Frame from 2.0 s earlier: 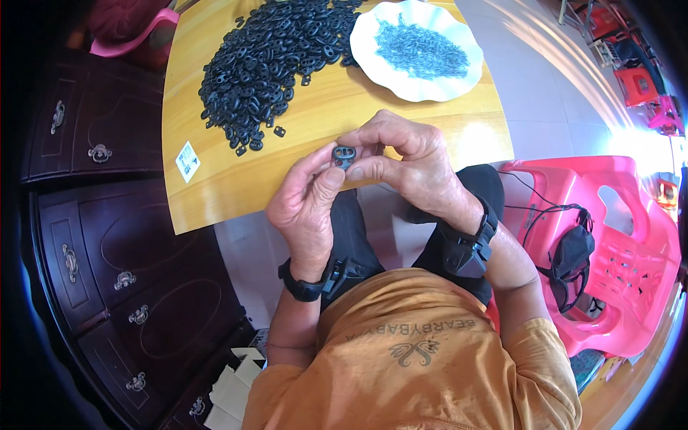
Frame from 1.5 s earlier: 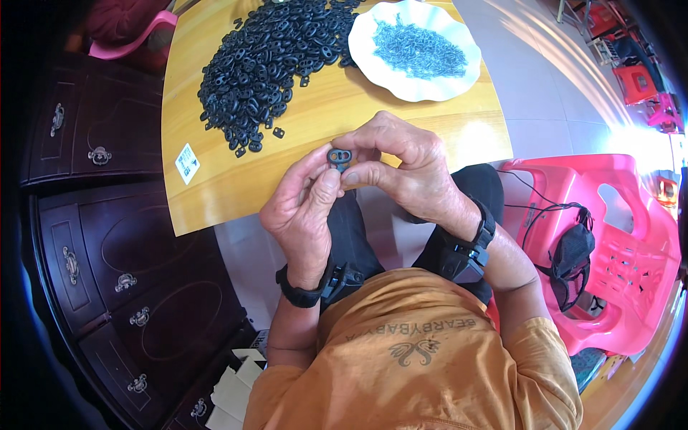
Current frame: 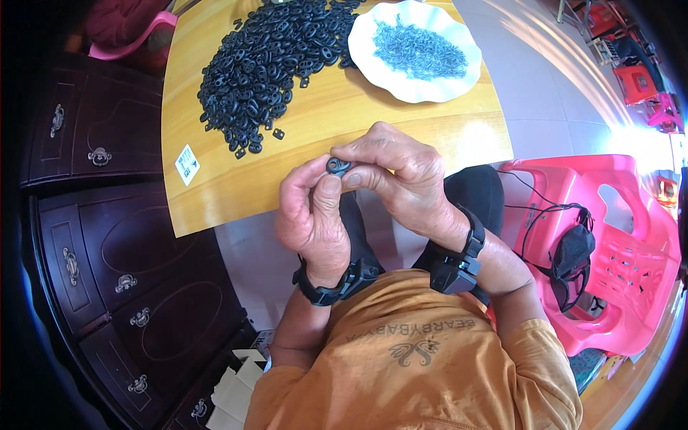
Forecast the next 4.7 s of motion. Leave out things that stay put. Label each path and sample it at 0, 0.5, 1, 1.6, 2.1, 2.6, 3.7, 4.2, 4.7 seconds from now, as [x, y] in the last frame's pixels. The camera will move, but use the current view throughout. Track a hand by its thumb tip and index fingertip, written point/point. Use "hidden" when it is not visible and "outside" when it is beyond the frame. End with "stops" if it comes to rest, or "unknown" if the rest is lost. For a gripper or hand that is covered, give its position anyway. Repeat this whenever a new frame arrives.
black oval cord lock: [338, 167] [330, 163] [326, 170] [357, 124] outside hidden hidden hidden hidden
small black plastic insert: [277, 134] [277, 134] [277, 134] [277, 134] hidden hidden hidden [355, 145] [362, 138]
left hand: [332, 177]/[319, 161] [324, 175]/[315, 163] [322, 178]/[308, 168] [277, 151]/[277, 141] [282, 140]/[280, 137] [309, 137]/[304, 135] [350, 149]/[354, 143] [351, 146]/[355, 141] [360, 141]/[364, 135]
right hand: [343, 180]/[338, 149] [336, 176]/[332, 148] [330, 175]/[329, 155] [361, 119]/[357, 108] outside outside [399, 62]/[402, 60] [406, 69]/[405, 65] [411, 70]/[409, 61]

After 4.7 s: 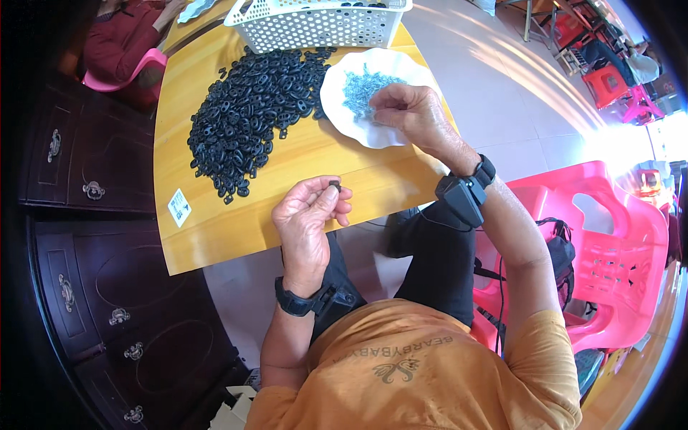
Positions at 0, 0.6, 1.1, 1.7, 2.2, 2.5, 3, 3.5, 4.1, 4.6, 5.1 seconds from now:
small black plastic insert: [334, 185] [341, 171] hidden hidden hidden hidden hidden hidden [317, 190] [317, 194] [324, 197]
small metal spring: hidden hidden [361, 122] [359, 130] [341, 144] [323, 156] [294, 176] [316, 180] [327, 184] [330, 189] [331, 192]
small metal spring: hidden hidden [370, 115] hidden hidden hidden hidden [300, 147] stops
left hand: [333, 187]/[337, 182] [337, 172]/[342, 168] [352, 135]/[355, 127] [357, 137]/[355, 131] [336, 149]/[334, 144] [296, 170]/[294, 166] [291, 179]/[290, 179] [308, 184]/[309, 180] [318, 196]/[312, 177] [321, 197]/[317, 185] [327, 200]/[325, 192]
right hand: [378, 117]/[375, 109] [378, 107]/[375, 106] [375, 119]/[367, 112] [366, 127]/[359, 118] [376, 118]/[371, 102] [346, 148]/[336, 135] [328, 140]/[320, 133] [322, 183]/[322, 173] [337, 186]/[337, 183] stops

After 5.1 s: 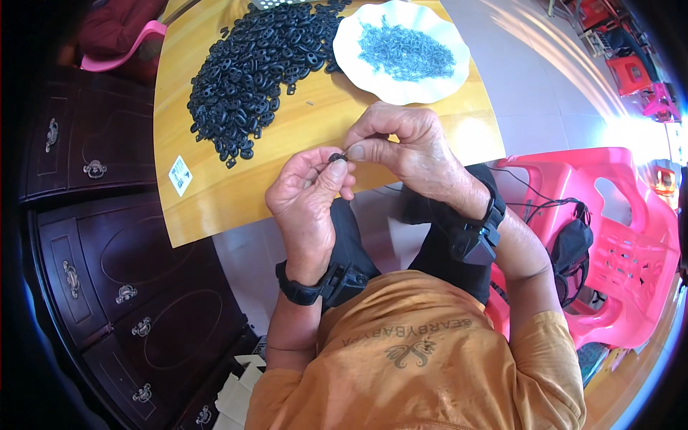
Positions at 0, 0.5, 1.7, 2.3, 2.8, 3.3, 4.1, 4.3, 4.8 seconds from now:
small black plastic insert: [337, 158] [339, 157] [323, 153] [285, 160] [271, 163] [278, 152] [296, 155] stops
small metal spring: [345, 153] [348, 153] [330, 147] [288, 153] [273, 155] [281, 145] [298, 147] stops
black oval cord lock: hidden hidden hidden hidden hidden [286, 116] [300, 130] [300, 134] [300, 141]
left hand: [340, 162]/[338, 153] [342, 163]/[338, 150] [326, 155]/[326, 148] [282, 164]/[286, 156] [267, 166]/[272, 158] [274, 155]/[280, 147] [291, 160]/[290, 150] [294, 161]/[293, 151] [295, 161]/[297, 154]
right hand: [353, 150]/[353, 148] [353, 153]/[354, 148] [347, 152]/[339, 143] [293, 117]/[288, 109] [281, 115]/[276, 108] [294, 116]/[287, 107] [311, 127]/[298, 121] [308, 133]/[296, 125] [308, 140]/[296, 128]

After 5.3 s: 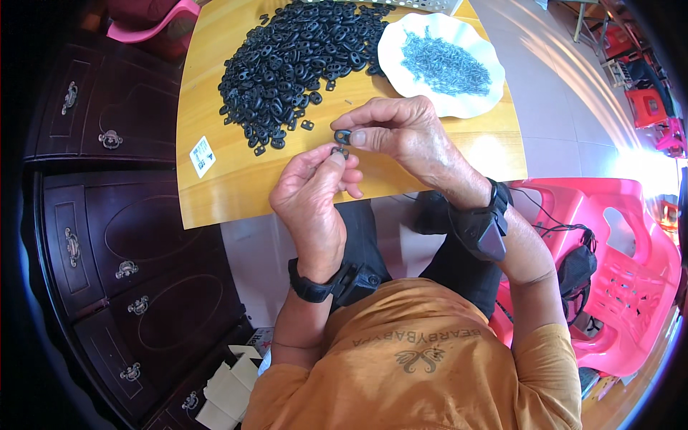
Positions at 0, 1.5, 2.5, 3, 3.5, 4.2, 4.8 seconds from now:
black oval cord lock: [343, 137] [349, 147] [343, 158] [336, 159] [335, 162] [344, 156] hidden
left hand: [335, 154]/[334, 147] [349, 161]/[335, 132] [341, 166]/[327, 146] [332, 167]/[317, 149] [328, 174]/[319, 152] [328, 161]/[328, 148] [298, 142]/[289, 129]
right hand: [351, 136]/[339, 125] [358, 166]/[348, 138] [349, 171]/[344, 142] [346, 168]/[341, 142] [343, 171]/[340, 145] [358, 162]/[353, 144] outside

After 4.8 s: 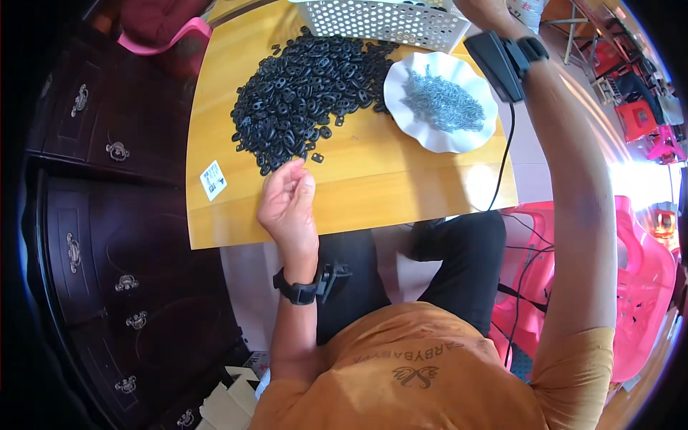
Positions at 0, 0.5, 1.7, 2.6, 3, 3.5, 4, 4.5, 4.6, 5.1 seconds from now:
small black plastic insert: hidden hidden hidden [365, 196] [380, 205] [381, 203] [380, 206] [378, 206] [375, 200] [368, 196]
left hand: [308, 176]/[300, 163] [308, 168]/[306, 156] [315, 171]/[307, 163] [369, 200]/[365, 188] [384, 210]/[382, 198] [385, 209]/[384, 198] [382, 214]/[382, 205] [382, 211]/[380, 202] [377, 205]/[376, 195] [362, 196]/[367, 189]
right hand: outside [360, 143]/[363, 138] [387, 171]/[387, 166] [389, 197]/[392, 180] [401, 200]/[404, 181] [398, 202]/[401, 182] [395, 205]/[399, 189] [392, 205]/[394, 189] [392, 204]/[393, 185] [455, 132]/[452, 124]

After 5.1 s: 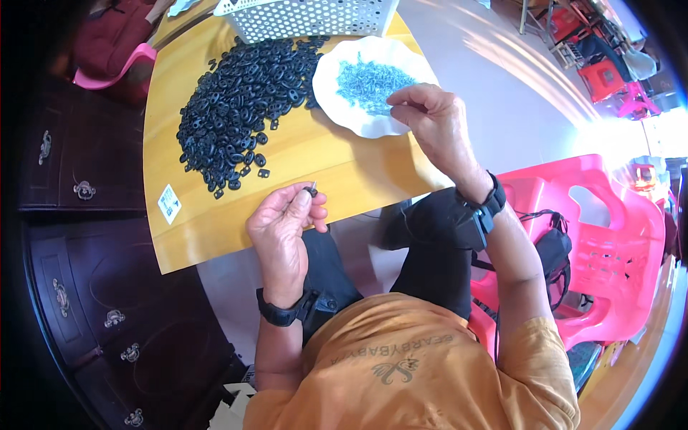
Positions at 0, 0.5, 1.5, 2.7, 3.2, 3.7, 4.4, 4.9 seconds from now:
small metal spring: [314, 185] [293, 185] hidden [292, 183] [300, 184] hidden hidden [307, 186]
small black plastic insert: [311, 191] [291, 191] hidden [290, 190] [297, 191] hidden hidden [305, 194]
left hand: [304, 192]/[310, 185] [283, 193]/[293, 188] unknown
right hand: [394, 111]/[390, 104] [291, 112]/[283, 106] [299, 142]/[296, 136] [312, 165]/[303, 155] [319, 168]/[305, 159] [322, 168]/[307, 162] [320, 174]/[310, 170] [324, 175]/[313, 167]

